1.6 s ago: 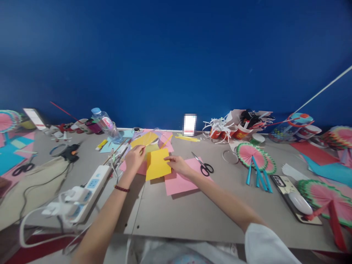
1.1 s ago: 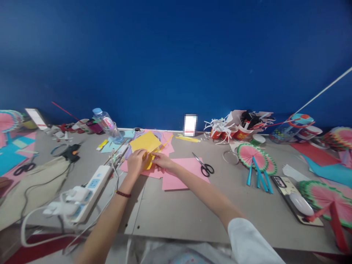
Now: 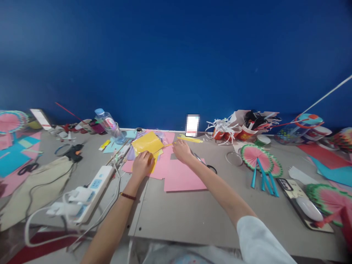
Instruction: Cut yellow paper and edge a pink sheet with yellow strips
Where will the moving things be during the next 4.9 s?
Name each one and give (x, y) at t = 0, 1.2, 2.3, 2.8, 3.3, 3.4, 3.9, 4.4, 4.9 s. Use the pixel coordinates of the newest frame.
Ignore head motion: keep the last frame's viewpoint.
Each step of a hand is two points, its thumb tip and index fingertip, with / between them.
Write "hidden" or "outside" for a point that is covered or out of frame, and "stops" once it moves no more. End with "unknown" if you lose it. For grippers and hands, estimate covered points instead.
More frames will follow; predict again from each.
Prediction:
yellow paper in clear sleeve: (147, 144) (147, 144) (147, 144) (147, 144) (147, 144) (147, 144) (146, 144) (141, 140) (141, 140)
pink paper sheet: (185, 175) (189, 175) (199, 167) (197, 167) (194, 170) (194, 171) stops
black-handled scissors: (207, 166) (203, 166) (197, 158) (189, 160) stops
left hand: (153, 158)/(153, 156) (182, 187)/(186, 174) (194, 178)/(196, 169) (196, 181)/(196, 172) (198, 181)/(198, 173) (199, 181)/(198, 175) (159, 150)/(158, 142) (144, 142)/(147, 138) (146, 144)/(147, 139)
right hand: (174, 147)/(173, 144) (201, 170)/(201, 159) (203, 159)/(194, 153) (232, 163)/(226, 156) (206, 175)/(206, 168) (206, 178)/(205, 169) (204, 175)/(203, 169) (173, 160)/(167, 158) (160, 143)/(157, 143)

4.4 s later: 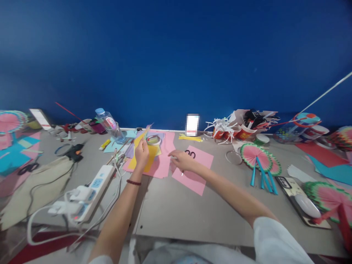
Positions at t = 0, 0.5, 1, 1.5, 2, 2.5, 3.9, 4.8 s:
yellow paper in clear sleeve: (141, 139) (142, 139) (146, 145) (149, 146) stops
white tape roll: (154, 140) (155, 137) (178, 144) (189, 161) (192, 165) (190, 167) (189, 163) (189, 163)
left hand: (145, 141)/(147, 138) (146, 144)/(147, 138) (165, 149)/(161, 142) (185, 161)/(183, 152) (189, 167)/(193, 162) (194, 173)/(192, 168) (192, 173)/(195, 165) (192, 174)/(194, 166)
right hand: (173, 159)/(167, 157) (160, 142)/(157, 142) (181, 148)/(180, 148) (193, 167)/(191, 159) (198, 165)/(193, 161) (198, 167)/(192, 162) stops

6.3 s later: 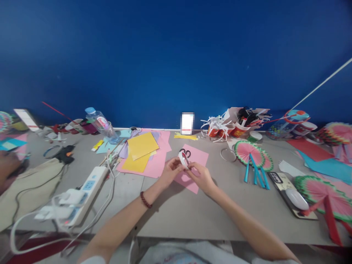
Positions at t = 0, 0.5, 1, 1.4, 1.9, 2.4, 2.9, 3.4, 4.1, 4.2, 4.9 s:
white tape roll: (184, 161) (188, 163) (191, 165) (204, 161) (214, 175) (199, 177) (198, 175) (200, 173) stops
left hand: (186, 167)/(184, 162) (178, 160)/(178, 159) (178, 162)/(178, 155) (182, 166)/(182, 156) (183, 173)/(189, 164) (181, 161)/(190, 157) (181, 176)/(180, 178) (181, 175)/(178, 179) (178, 174)/(179, 176) (177, 173)/(179, 175) (176, 172)/(179, 172)
right hand: (186, 170)/(187, 171) (186, 171)/(187, 170) (190, 166)/(188, 164) (198, 160)/(198, 162) (208, 171)/(208, 171) (194, 178)/(192, 179) (190, 178)/(190, 181) (190, 178)/(189, 176) (183, 175)/(182, 177) stops

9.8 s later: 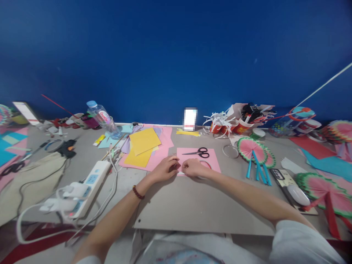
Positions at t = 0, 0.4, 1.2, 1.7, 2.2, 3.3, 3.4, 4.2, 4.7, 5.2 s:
white tape roll: (204, 168) (204, 168) (203, 173) (205, 174) (205, 175) (205, 174) (205, 174) (209, 177) stops
left hand: (178, 170)/(181, 166) (178, 172)/(180, 168) (178, 172)/(180, 167) (178, 172)/(181, 166) (178, 172)/(180, 166) (178, 171)/(182, 166) (176, 169)/(183, 167) (184, 187)/(190, 175) stops
right hand: (184, 171)/(183, 173) (184, 170)/(183, 173) (190, 174)/(185, 169) (192, 172)/(188, 171) (193, 173)/(188, 170) (193, 173)/(189, 172) (194, 173)/(189, 172) (199, 173)/(194, 172) (200, 173)/(196, 173) (197, 171)/(195, 173)

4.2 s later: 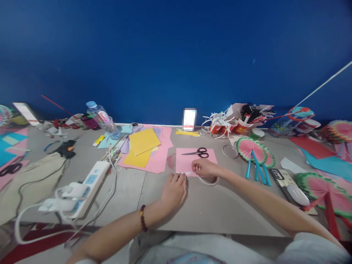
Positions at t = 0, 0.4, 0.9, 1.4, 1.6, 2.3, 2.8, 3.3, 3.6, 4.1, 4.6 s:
left hand: (183, 187)/(189, 175) (184, 188)/(188, 173) (184, 186)/(188, 173) (184, 186)/(187, 173) (184, 187)/(186, 174) (184, 186)/(186, 175) (186, 187)/(187, 173) (186, 187)/(187, 173) (185, 187)/(187, 174) (185, 187)/(187, 174) (193, 188)/(191, 173)

